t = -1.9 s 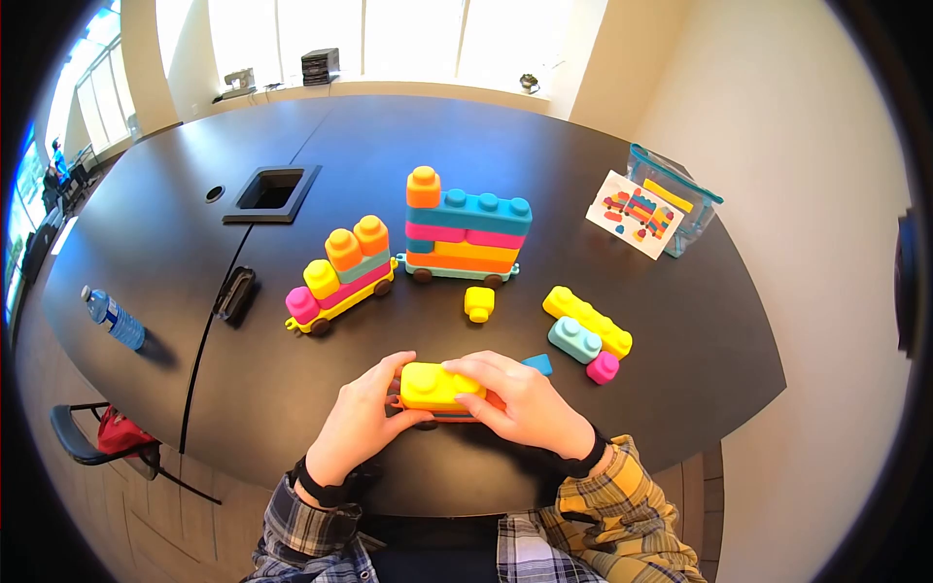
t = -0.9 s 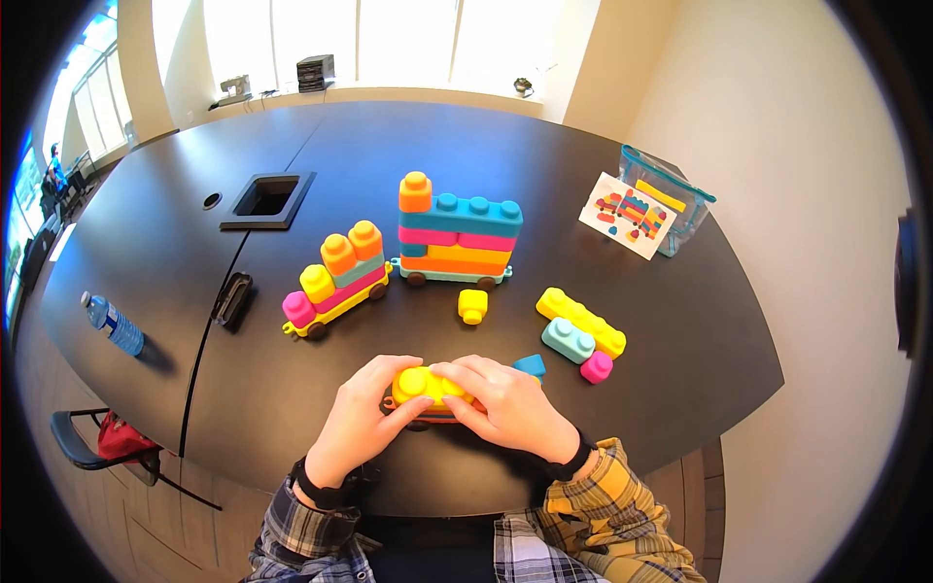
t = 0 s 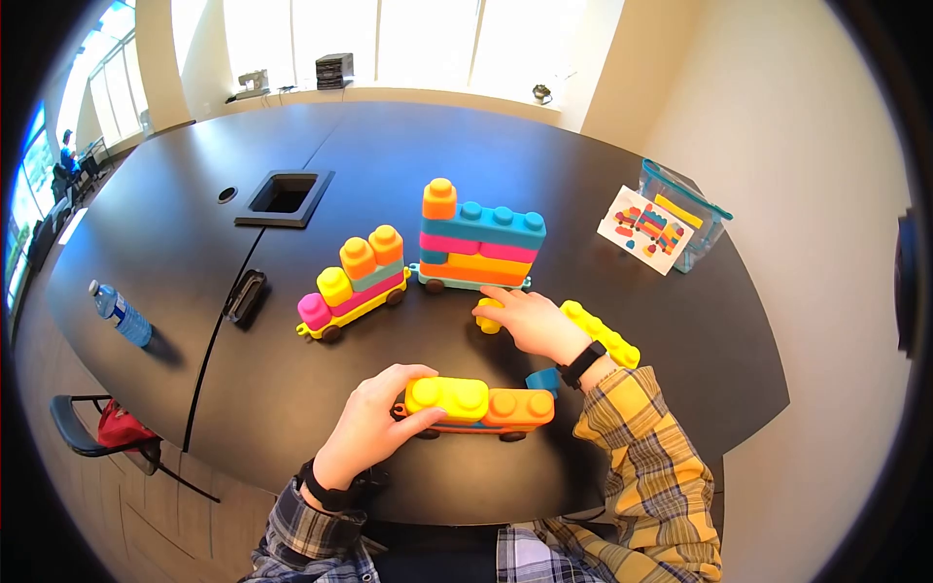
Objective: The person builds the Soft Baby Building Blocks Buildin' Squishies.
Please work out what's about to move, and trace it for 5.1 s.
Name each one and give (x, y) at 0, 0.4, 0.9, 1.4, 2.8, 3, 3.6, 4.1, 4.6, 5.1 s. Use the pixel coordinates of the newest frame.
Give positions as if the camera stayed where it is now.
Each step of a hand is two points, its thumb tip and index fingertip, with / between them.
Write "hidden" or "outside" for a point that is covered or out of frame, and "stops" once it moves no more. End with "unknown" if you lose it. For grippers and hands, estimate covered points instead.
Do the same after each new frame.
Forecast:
yellow single-stud block: (488, 315) (498, 312) (514, 393) (511, 400) (517, 413) stops
blue single-stud block: (544, 380) (544, 380) (544, 380) (544, 380) (558, 367) (583, 383) (550, 397) (553, 399) (555, 399) (552, 409)
right hand: (510, 320)/(478, 305) (508, 326)/(498, 289) (517, 413)/(515, 366) (503, 421)/(505, 382) (556, 386)/(558, 351) (577, 399)/(577, 356) (541, 412)/(528, 377) (540, 412)/(526, 378) (538, 412)/(524, 377) (619, 350)/(626, 325)

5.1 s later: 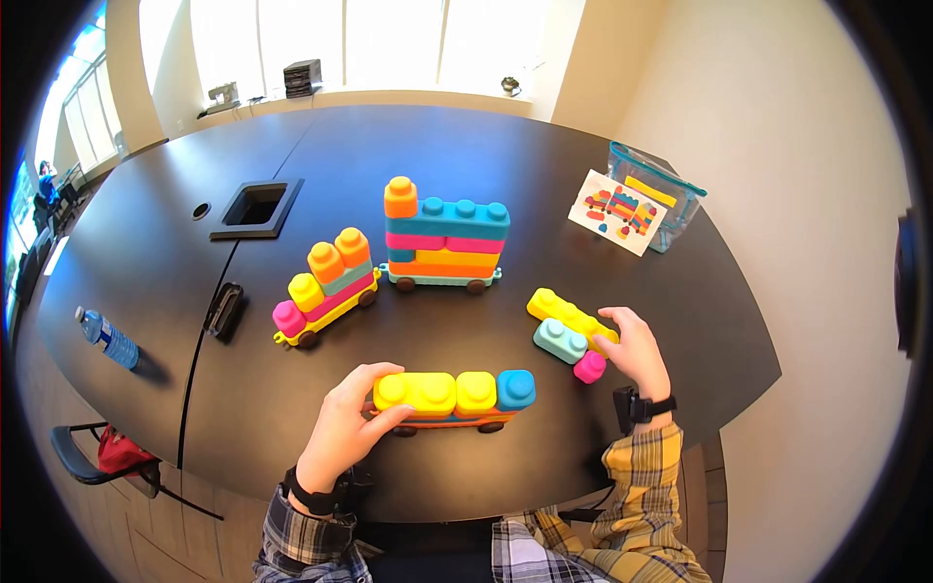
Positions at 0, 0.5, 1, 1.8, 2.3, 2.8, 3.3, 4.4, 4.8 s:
long yellow four-stud block: (573, 318) (585, 275) (456, 387) (458, 391) (441, 406) stops
pale blue two-stud block: (560, 341) (560, 341) (560, 341) (560, 341) (560, 341) (558, 332) (450, 375) (459, 372) (459, 372)
pink single-stud block: (589, 367) (589, 367) (589, 367) (589, 367) (589, 367) (589, 367) (589, 367) (587, 368) (564, 359)
left hand: (405, 405)/(398, 366) (404, 402)/(396, 364) (375, 370)/(381, 325) (380, 377)/(391, 354) (399, 395)/(390, 355) stops
right hand: (596, 334)/(601, 308) (603, 322)/(615, 289) (516, 402)/(513, 349) (502, 401)/(499, 355) (551, 352)/(552, 309) (560, 340)/(566, 315) (469, 387)/(452, 338) (586, 372)/(584, 342) (560, 375)/(571, 322)

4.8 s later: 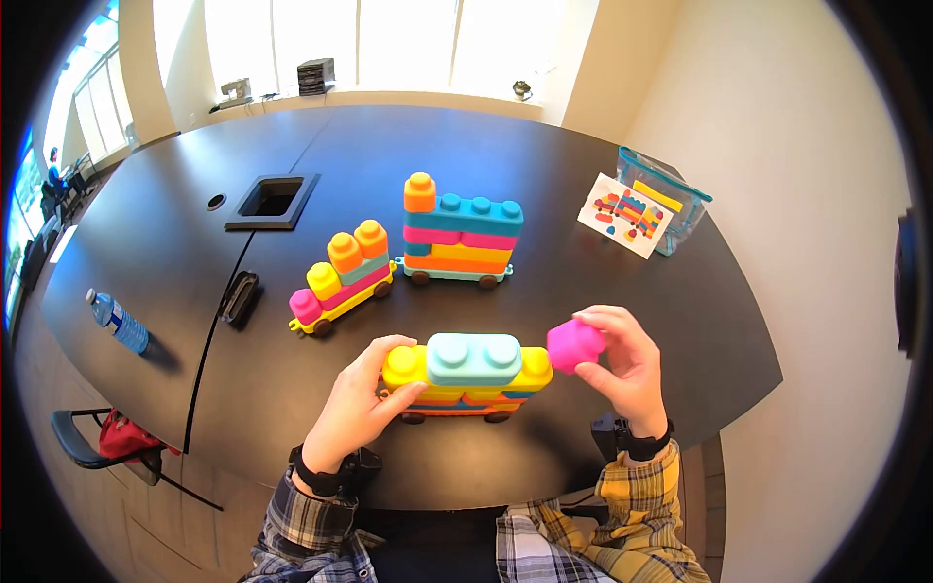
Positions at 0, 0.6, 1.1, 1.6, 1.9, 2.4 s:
orange toy wagon with stacked blocks: (458, 408) (459, 409) (488, 385) (555, 318) stops
yellow two-stud block: (437, 395) (437, 395) (465, 369) (546, 282) (546, 281) (548, 272)
yellow single-stud block: (483, 395) (483, 395) (512, 381) (576, 307) stops
blue single-stud block: (518, 395) (518, 395) (551, 383) (599, 325) stops
long yellow four-stud block: (468, 380) (468, 380) (497, 360) (572, 282) stops
pale blue two-stud block: (474, 359) (474, 359) (520, 340) (588, 262) stops
pink single-stud block: (574, 345) (542, 359) (584, 351) (627, 295) stops
left hand: (423, 382)/(411, 340) (416, 387)/(405, 334) (438, 365)/(438, 333) (527, 282)/(522, 257) (531, 283)/(523, 262) (452, 349)/(451, 334)
right hand: (570, 362)/(581, 311) (532, 389)/(533, 324) (534, 394)/(531, 353) (581, 342)/(591, 318) (581, 339)/(593, 314) (617, 362)/(634, 336)

